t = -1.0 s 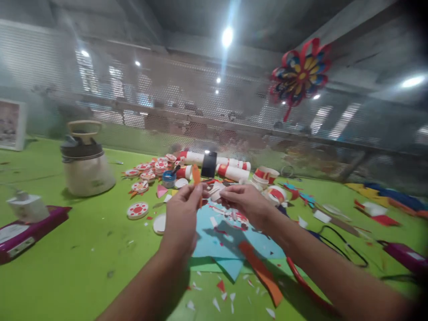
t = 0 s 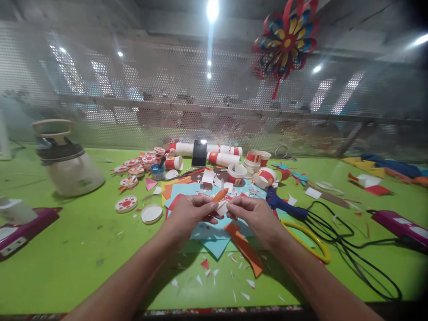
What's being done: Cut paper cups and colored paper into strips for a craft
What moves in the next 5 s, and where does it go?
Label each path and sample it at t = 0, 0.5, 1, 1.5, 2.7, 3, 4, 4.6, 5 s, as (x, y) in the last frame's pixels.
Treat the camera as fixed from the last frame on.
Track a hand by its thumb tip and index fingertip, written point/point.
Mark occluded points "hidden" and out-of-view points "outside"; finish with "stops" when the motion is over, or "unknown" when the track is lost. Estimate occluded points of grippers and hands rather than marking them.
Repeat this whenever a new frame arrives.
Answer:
pointed orange paper strip: (219, 197) (207, 189) (195, 173) (195, 177) (215, 189) (214, 190) (203, 184) (193, 178) (198, 179)
small white paper cup piece: (222, 208) (208, 200) (179, 183) (182, 187) (227, 198) (226, 201) (213, 196) (201, 188) (206, 189)
left hand: (224, 204)/(224, 210) (214, 194)/(212, 198) (196, 176)/(202, 178) (201, 183)/(204, 186) (222, 199)/(221, 199) (222, 199)/(219, 198) (208, 191)/(208, 191) (198, 187)/(197, 187) (202, 190)/(201, 189)
right hand: (226, 205)/(227, 213) (217, 206)/(218, 212) unknown

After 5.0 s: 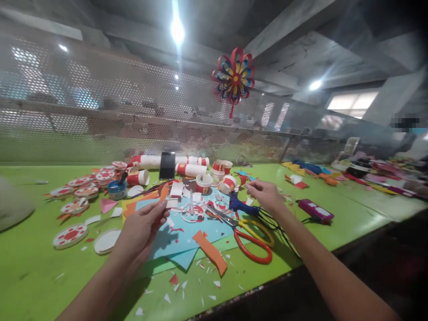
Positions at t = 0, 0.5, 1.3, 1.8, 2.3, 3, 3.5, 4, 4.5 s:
pointed orange paper strip: (164, 194) (172, 199) (164, 196) (165, 198) (168, 198) stops
small white paper cup piece: (172, 203) (178, 209) (172, 204) (171, 206) (174, 208) stops
blue hot glue gun: (239, 205) (237, 205) (254, 176) (211, 201) (211, 202) (213, 203) stops
left hand: (168, 204)/(167, 204) (178, 207)/(177, 209) (168, 205)/(169, 204) (171, 203)/(170, 206) (174, 204)/(172, 208) stops
right hand: (242, 189)/(242, 187) (239, 207)/(238, 202) (250, 182)/(244, 184) (213, 206)/(210, 223) (212, 210)/(214, 226) (213, 211)/(219, 230) (215, 212)/(221, 231) (214, 212)/(218, 230) (215, 212)/(214, 227)

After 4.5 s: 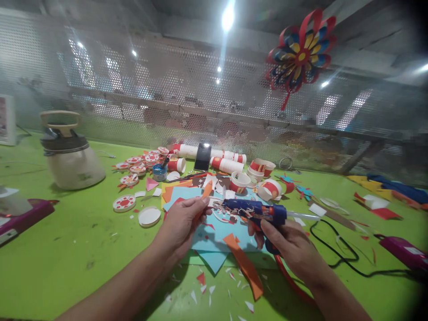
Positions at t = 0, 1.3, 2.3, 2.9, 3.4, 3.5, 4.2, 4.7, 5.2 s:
pointed orange paper strip: (207, 191) (201, 186) (204, 186) (204, 187) (204, 189) (207, 191) (225, 207) (227, 211) (227, 224)
small white paper cup piece: (214, 202) (208, 197) (210, 198) (210, 200) (210, 201) (213, 204) (226, 221) (230, 225) (223, 218)
blue hot glue gun: (261, 213) (285, 198) (286, 200) (267, 188) (260, 191) (262, 192) (266, 195) stops
left hand: (213, 199)/(211, 202) (203, 196)/(204, 196) (205, 198)/(206, 198) (210, 196)/(207, 198) (211, 198)/(209, 200) (213, 199)/(210, 203) (226, 214)/(229, 223) (229, 220)/(231, 229) (228, 215)/(226, 220)
right hand: (260, 221)/(254, 238) (280, 204)/(281, 198) (288, 207)/(287, 197) (268, 193)/(266, 185) (264, 194)/(262, 187) (266, 195)/(264, 188) (227, 212)/(224, 216) (230, 209)/(230, 212) (235, 214)/(235, 215)

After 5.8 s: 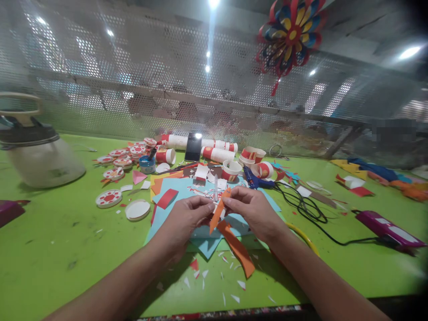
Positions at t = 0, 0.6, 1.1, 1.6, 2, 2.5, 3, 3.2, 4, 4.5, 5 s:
pointed orange paper strip: (219, 210) (219, 211) (216, 206) (216, 206) (216, 208) (213, 202) (215, 202) (214, 201) (215, 201) (214, 202) (220, 205)
small white paper cup piece: (218, 210) (221, 214) (218, 207) (216, 207) (215, 209) (212, 203) (215, 203) (214, 203) (214, 203) stops
left hand: (221, 205)/(219, 209) (222, 209)/(215, 208) (220, 205)/(213, 207) (221, 206)/(213, 206) (216, 203)/(215, 208) (212, 195)/(211, 202) (215, 197)/(211, 203) (216, 197)/(212, 203) (216, 198)/(212, 204) (216, 196)/(212, 202) (220, 202)/(218, 207)
right hand: (222, 200)/(223, 203) (220, 201)/(224, 206) (220, 204)/(222, 211) (219, 203)/(221, 213) (219, 202)/(221, 212) (218, 203)/(218, 217) (214, 214)/(217, 221) (213, 216)/(215, 221) (213, 216)/(215, 222) (213, 215)/(216, 223) (218, 206)/(222, 214)

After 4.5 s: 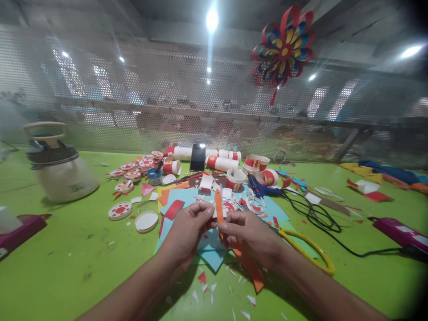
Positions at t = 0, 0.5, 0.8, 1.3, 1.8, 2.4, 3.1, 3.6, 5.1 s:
pointed orange paper strip: (219, 212) (224, 215) (226, 217) (225, 217) (224, 217) (224, 216) (223, 215) (226, 222) (222, 221)
left hand: (220, 206)/(217, 213) (224, 212)/(223, 217) (225, 213)/(225, 218) (222, 212)/(224, 215) (222, 212)/(223, 217) (221, 212)/(222, 218) (223, 213)/(222, 217) (224, 216)/(223, 219) (230, 223)/(220, 218)
right hand: (218, 225)/(222, 234) (223, 216)/(227, 224) (223, 218)/(227, 225) (223, 217)/(228, 223) (221, 216)/(229, 225) (221, 215)/(227, 224) (223, 214)/(225, 225) (225, 216)/(228, 225) (226, 217)/(229, 227)

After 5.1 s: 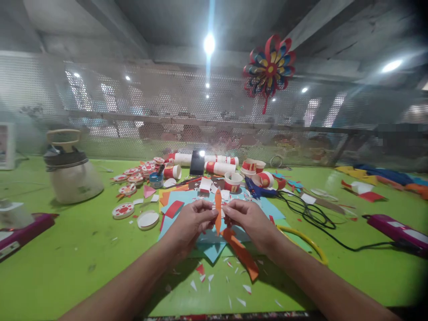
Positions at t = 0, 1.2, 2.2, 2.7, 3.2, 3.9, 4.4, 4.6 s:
plain white round cup base: (148, 219) (148, 219) (149, 220) (167, 202) (208, 216) (211, 213) (215, 214) (215, 216)
left hand: (225, 212)/(217, 209) (166, 175)/(168, 178) (149, 213)/(148, 206) (162, 206)/(161, 206) (198, 216)/(204, 204) (212, 216)/(209, 212) (217, 213)/(214, 211) (218, 214)/(216, 212)
right hand: (222, 207)/(225, 218) (226, 204)/(228, 211) (223, 210)/(225, 217) (223, 208)/(225, 216) (225, 204)/(226, 208) (221, 210)/(222, 214) stops

